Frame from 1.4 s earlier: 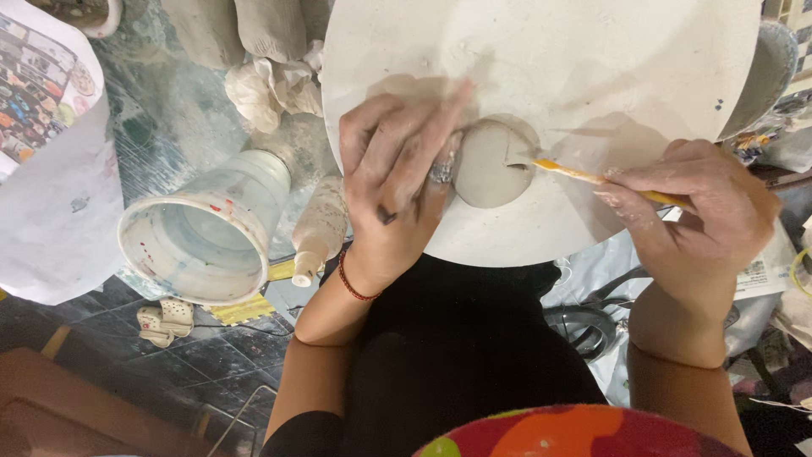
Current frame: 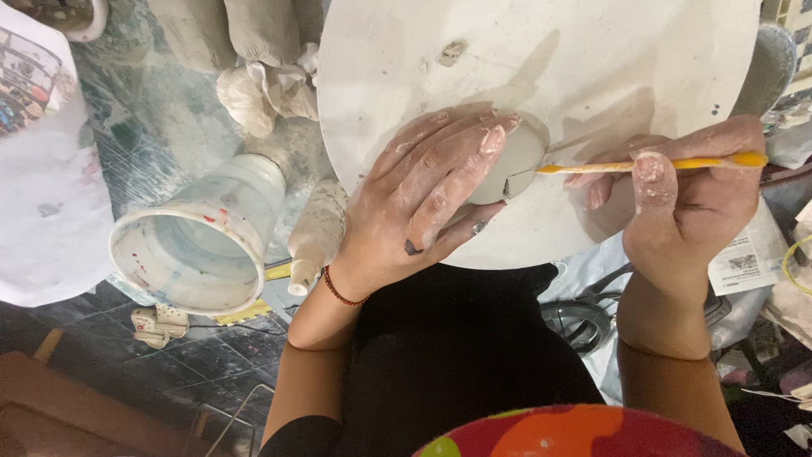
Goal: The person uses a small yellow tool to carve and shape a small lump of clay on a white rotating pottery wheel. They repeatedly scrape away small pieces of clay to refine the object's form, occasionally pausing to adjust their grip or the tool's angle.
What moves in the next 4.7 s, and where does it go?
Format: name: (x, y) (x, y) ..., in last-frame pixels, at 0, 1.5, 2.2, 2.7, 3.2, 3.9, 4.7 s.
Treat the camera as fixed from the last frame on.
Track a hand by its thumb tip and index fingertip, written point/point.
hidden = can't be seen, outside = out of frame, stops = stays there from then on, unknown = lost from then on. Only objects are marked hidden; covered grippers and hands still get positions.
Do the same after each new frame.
yellow sculpting tool: (647, 165) (629, 182) (611, 186) (651, 175) (612, 194) (632, 174) (628, 186)
round grey clay disc: (501, 163) (505, 161) (505, 158) (506, 158) (504, 162) (503, 159) (482, 183)
left hand: (498, 207)/(498, 143) (499, 205)/(509, 135) (500, 204)/(511, 135) (498, 204)/(506, 132) (493, 212)/(511, 141) (500, 207)/(511, 136) (496, 224)/(488, 140)
right hand: (643, 155)/(663, 154) (629, 169)/(651, 168) (595, 172)/(625, 166) (657, 155)/(669, 153) (610, 185)/(638, 183) (614, 161)/(643, 158) (507, 218)/(589, 216)

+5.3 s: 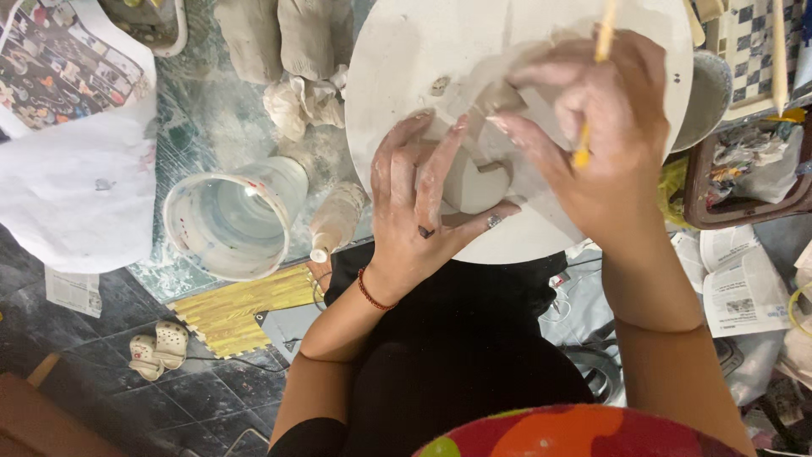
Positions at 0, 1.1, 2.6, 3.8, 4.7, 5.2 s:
yellow sculpting tool: (594, 83) (586, 174) (543, 189) (561, 188) (568, 196) (573, 205)
round grey clay disc: (472, 179) (496, 181) (490, 181) (489, 176) (488, 175) (489, 182)
triangular wedge of clay: (501, 98) (469, 86) stops
left hand: (512, 204)/(460, 122) (496, 224)/(506, 156) (508, 215)/(488, 135) (510, 205)/(494, 139) (492, 145)/(492, 92) (511, 212)/(488, 133)
right hand: (499, 116)/(571, 124) (579, 181)/(604, 169) (538, 185)/(550, 176) (550, 186)/(571, 175) (566, 191)/(579, 189) (565, 195)/(581, 195)

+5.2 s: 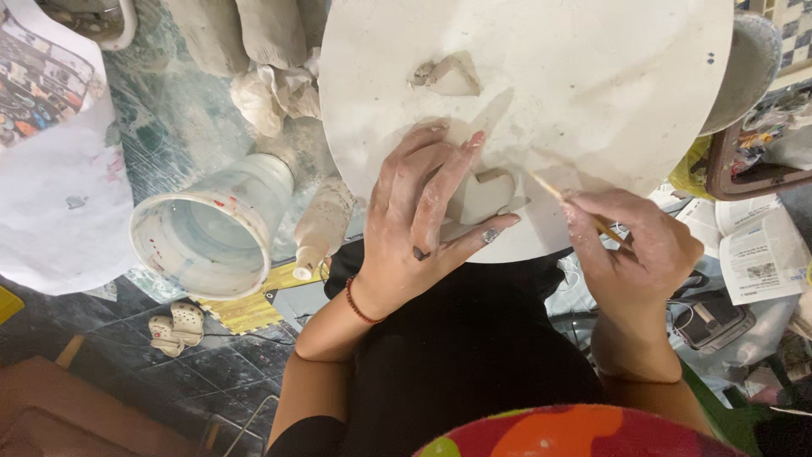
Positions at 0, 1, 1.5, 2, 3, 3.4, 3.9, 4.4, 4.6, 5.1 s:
yellow sculpting tool: (577, 209) (560, 217) (544, 214) (553, 221) (551, 230) (544, 229) (551, 219) (549, 230) (544, 230) (553, 224)
left hand: (506, 223)/(476, 143) (514, 208)/(496, 164) (511, 212)/(499, 175) (496, 200)/(491, 186) (475, 189)/(469, 182) (480, 187)/(474, 172) (486, 191)/(483, 175) (469, 184)/(468, 175) stops
right hand: (569, 198)/(587, 199) (554, 209)/(569, 203) (531, 208)/(547, 203) (547, 215)/(563, 209) (547, 221)/(564, 216) (535, 226)/(552, 219) (535, 214)/(550, 205) (542, 227)/(557, 222) (535, 226)/(550, 219) (542, 215)/(556, 211)

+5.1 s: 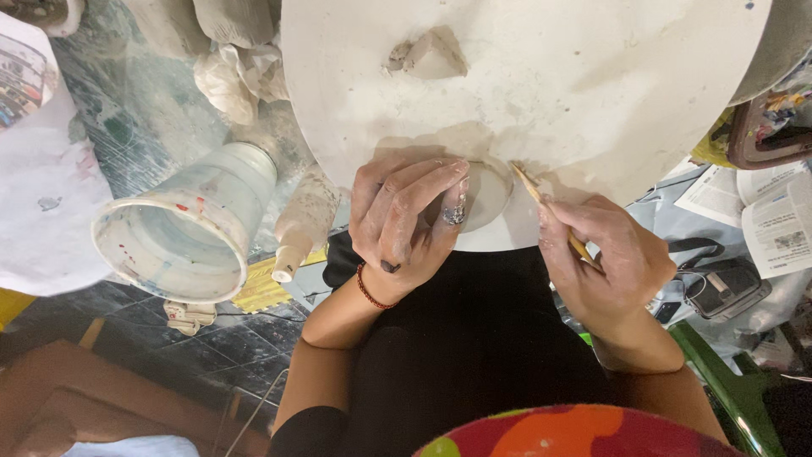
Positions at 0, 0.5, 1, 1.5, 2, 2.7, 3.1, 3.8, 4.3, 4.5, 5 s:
yellow sculpting tool: (553, 215) (562, 226) (564, 244) (567, 186) (614, 183) (625, 179) (562, 216) (542, 215) (534, 209) (543, 218) (531, 206)
round grey clay disc: (477, 198) (469, 201) (463, 204) (457, 208) (477, 207) (478, 180) (459, 183) stops
left hand: (460, 173)/(453, 166) (446, 181)/(439, 171) (501, 227)/(511, 211) (427, 109)/(446, 65) (493, 233)/(514, 182) (498, 237)/(492, 174) (484, 212)/(443, 137) (486, 192)/(463, 129) (492, 190)/(462, 136) stops
right hand: (541, 204)/(556, 200) (558, 223)/(577, 219) (512, 234)/(535, 237) (549, 189)/(576, 197) (612, 193)/(628, 178) (618, 186)/(649, 177) (554, 219)/(572, 205) (534, 210)/(553, 206) (526, 211)/(545, 204) (533, 211)/(552, 206) (519, 203)/(534, 197)

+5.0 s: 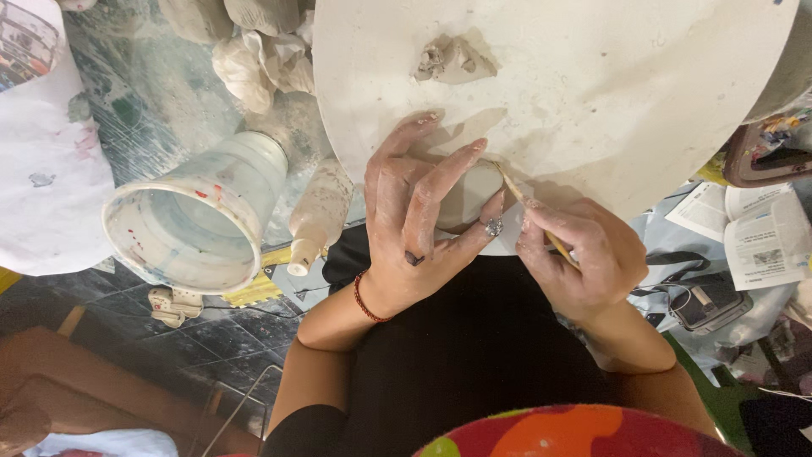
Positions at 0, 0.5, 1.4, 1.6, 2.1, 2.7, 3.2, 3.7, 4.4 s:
yellow sculpting tool: (535, 213) (556, 227) (566, 223) (561, 228) (553, 220) (564, 222) (553, 222) (573, 222) (555, 223)
round grey clay disc: (468, 193) (479, 199) (485, 196) (484, 196) (482, 195) (481, 192) (481, 194) (494, 195) (490, 194)
left hand: (502, 195)/(477, 145) (503, 203)/(485, 162) (499, 221)/(503, 167) (504, 220)/(507, 165) (499, 217)/(498, 166) (498, 222)/(488, 159) (499, 223)/(492, 163) (496, 233)/(506, 174) (490, 228)/(504, 169)
right hand: (524, 210)/(539, 205) (545, 228)/(567, 220) (559, 220)/(579, 217) (553, 227)/(574, 222) (541, 211)/(559, 206) (556, 215)/(573, 212) (536, 216)/(553, 210) (564, 215)/(585, 214) (543, 214)/(560, 213)

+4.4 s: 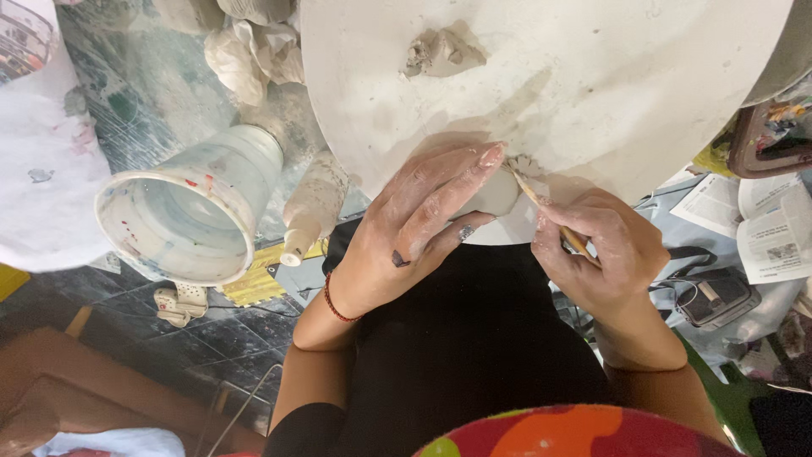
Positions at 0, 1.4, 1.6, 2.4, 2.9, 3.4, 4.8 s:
yellow sculpting tool: (553, 216) (570, 226) (569, 221) (563, 213) (550, 214) (572, 206) (605, 152)
round grey clay disc: (486, 188) (500, 181) (501, 180) (484, 181) (485, 184) (480, 180) (479, 176)
left hand: (486, 222)/(497, 161) (519, 206)/(493, 143) (518, 203)/(492, 146) (497, 203)/(489, 160) (494, 209)/(488, 157) (481, 224)/(490, 162) (488, 208)/(464, 125)
right hand: (541, 208)/(558, 206) (570, 221)/(590, 220) (566, 216)/(587, 216) (555, 210)/(574, 206) (544, 209)/(564, 209) (560, 210)/(580, 196) (594, 151)/(600, 147)

